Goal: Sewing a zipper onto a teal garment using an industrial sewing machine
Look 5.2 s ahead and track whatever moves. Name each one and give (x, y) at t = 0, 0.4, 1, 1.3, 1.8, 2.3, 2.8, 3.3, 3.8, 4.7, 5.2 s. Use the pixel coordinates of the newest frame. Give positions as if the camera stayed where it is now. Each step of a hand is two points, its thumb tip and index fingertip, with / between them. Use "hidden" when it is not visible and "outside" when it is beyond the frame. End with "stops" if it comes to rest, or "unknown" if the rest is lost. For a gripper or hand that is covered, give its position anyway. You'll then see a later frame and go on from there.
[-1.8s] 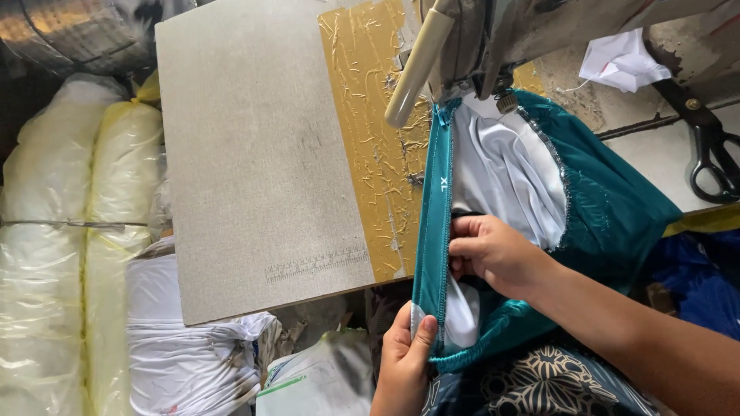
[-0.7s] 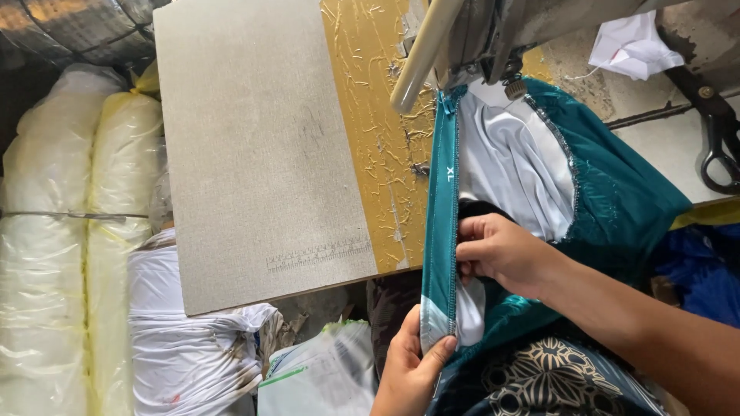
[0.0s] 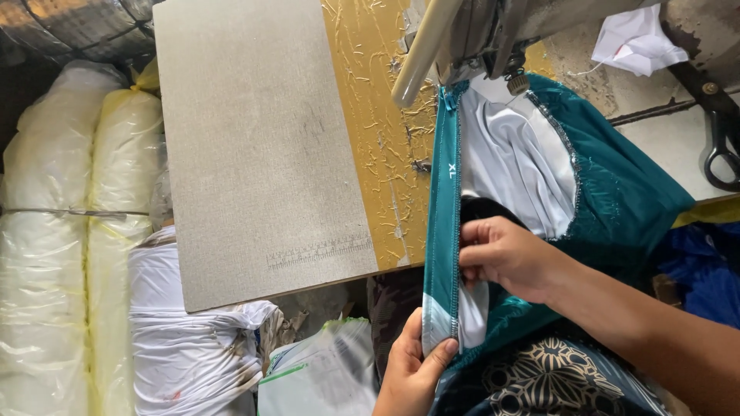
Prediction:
teal shorts with white lining: (550, 206) (550, 205) (551, 207) (550, 207) (551, 207) (553, 208) (541, 202) (558, 196) (570, 186) (558, 221) (527, 223)
left hand: (456, 339)/(453, 306) (456, 341)/(457, 313) (455, 347)/(453, 320) (454, 349)/(454, 322) (456, 352)/(456, 325) (457, 354)/(458, 326) (438, 284)/(442, 267) (453, 205)/(442, 209) (461, 165)/(457, 141) (453, 293)/(449, 272) unknown
right hand: (453, 264)/(445, 261) (459, 267)/(454, 265) (465, 269)/(471, 270) (464, 290)/(469, 291) (466, 290)/(471, 292) (466, 303)/(473, 305) (625, 127)/(618, 123) (488, 144)/(479, 112) (489, 136)/(484, 111) (509, 180)/(505, 151) (552, 198)/(524, 156)

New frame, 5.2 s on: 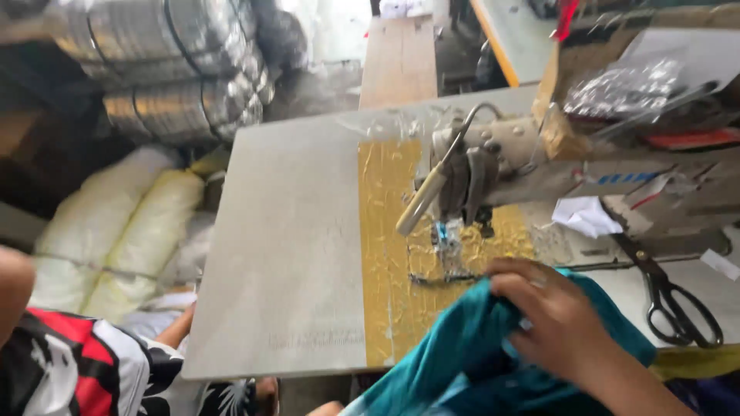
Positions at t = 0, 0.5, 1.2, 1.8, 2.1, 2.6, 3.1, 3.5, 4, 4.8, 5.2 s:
teal shorts with white lining: (497, 347) (535, 404) (510, 342) (506, 318) (516, 328) (510, 324) (506, 335) (502, 331) (506, 336) (511, 326) (511, 324)
right hand: (518, 329)/(494, 291) (609, 378)/(541, 319) (471, 236)/(474, 240) (454, 186)/(461, 178) (618, 243)/(615, 244) (567, 289)/(580, 293) (587, 257)/(587, 246) (590, 258)/(595, 247) (454, 298)/(455, 304) (444, 321)/(442, 317) (441, 336)/(440, 330)

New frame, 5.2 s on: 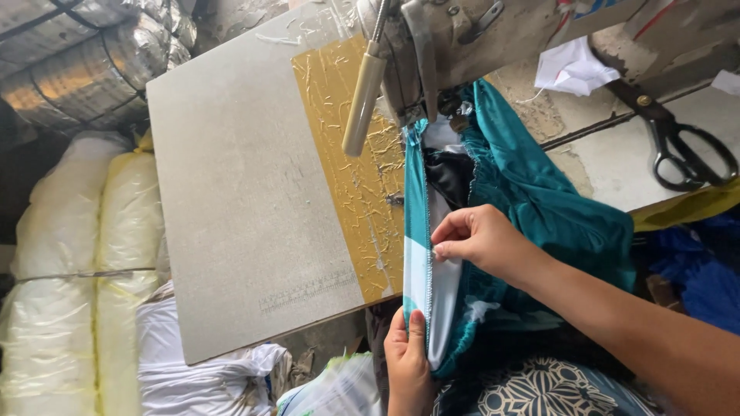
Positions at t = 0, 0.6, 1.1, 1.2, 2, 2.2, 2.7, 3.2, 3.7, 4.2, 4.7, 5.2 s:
teal shorts with white lining: (509, 220) (500, 223) (501, 221) (501, 221) (502, 217) (502, 218) (502, 215) (506, 218) (502, 219) (496, 219) (497, 224) (494, 217)
left hand: (415, 312)/(431, 303) (430, 324)/(435, 319) (431, 326)/(431, 335) (431, 327)/(432, 330) (431, 329)/(435, 330) (429, 327)/(436, 323) (421, 324)/(432, 316) (410, 318)/(429, 304) (408, 322)/(421, 308) (412, 326)/(422, 324) (420, 332)/(426, 336) (409, 334)/(415, 320)
right hand: (434, 254)/(432, 248) (438, 269)/(437, 264) (439, 268)/(437, 264) (440, 271)/(437, 269) (440, 265)/(438, 259) (440, 275)/(438, 270) (433, 249)/(431, 243) (426, 241)/(426, 239) (426, 239)/(425, 236) (427, 276)/(426, 270) (435, 289)/(431, 283) (442, 257)/(437, 255)

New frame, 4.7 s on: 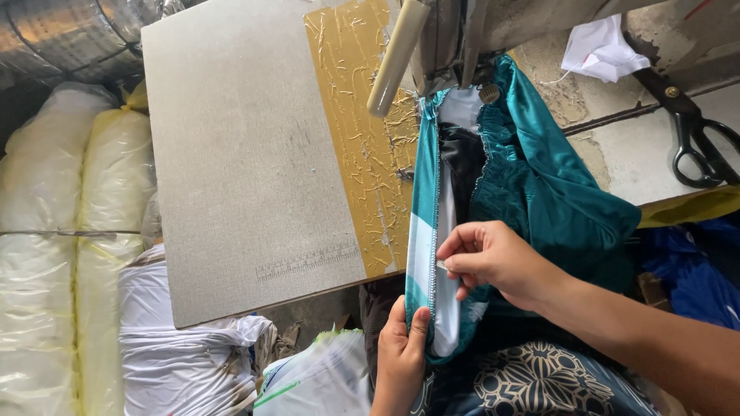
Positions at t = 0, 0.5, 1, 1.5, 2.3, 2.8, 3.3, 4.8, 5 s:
teal shorts with white lining: (515, 206) (511, 199) (533, 208) (543, 198) (522, 208) (519, 203) (520, 200) (522, 209) (524, 209)
left hand: (425, 310)/(430, 315) (414, 311)/(419, 299) (419, 254)/(417, 250) (453, 195)/(434, 210) (422, 266)/(422, 280) (425, 269)/(423, 280) (425, 271)/(426, 279) (424, 284)/(423, 285) (425, 283)/(425, 283)
right hand: (444, 268)/(440, 261) (455, 236)/(449, 233) (481, 226)/(471, 215) (489, 201)/(482, 197) (453, 205)/(455, 205) (438, 209)/(442, 207) (437, 240)/(442, 241) (445, 264)/(445, 260) (443, 273)/(443, 270)

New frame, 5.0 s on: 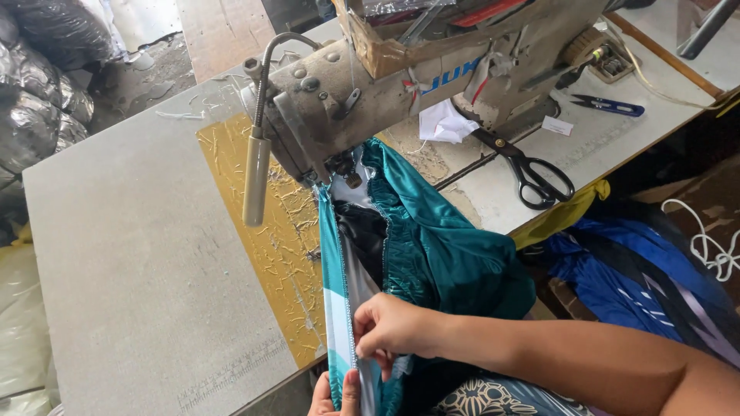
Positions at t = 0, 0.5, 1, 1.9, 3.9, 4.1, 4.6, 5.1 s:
left hand: (354, 367)/(356, 364) (357, 370)/(358, 374) (340, 372)/(352, 389) (341, 377)/(354, 403) (336, 381)/(351, 400) (339, 384)/(354, 396) (341, 386)/(351, 415) (342, 388)/(355, 414)
right hand: (359, 356)/(358, 353) (360, 360)/(359, 357) (358, 326)/(354, 324) (341, 265)/(333, 265) (343, 298)/(336, 294) (347, 326)/(343, 321) (345, 302)/(334, 302) (348, 306)/(339, 305)

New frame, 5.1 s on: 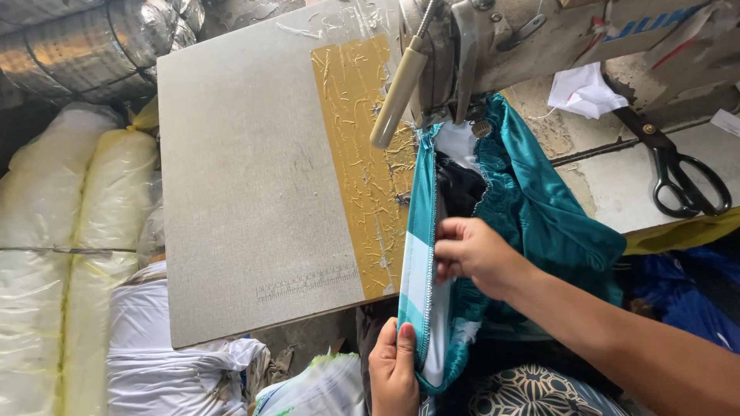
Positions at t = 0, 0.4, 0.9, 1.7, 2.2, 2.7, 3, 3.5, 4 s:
left hand: (406, 326)/(411, 352) (406, 326)/(413, 352) (408, 328)/(414, 353) (418, 350)/(422, 354) (418, 353)/(422, 355) (423, 356)/(424, 357) stops
right hand: (429, 252)/(420, 248) (425, 256)/(416, 252) (422, 289)/(410, 284) (426, 287)/(412, 279) (423, 298)/(412, 292) (436, 291)/(428, 287) (433, 315)/(430, 315) (433, 318)/(431, 319) (432, 332)/(432, 334)

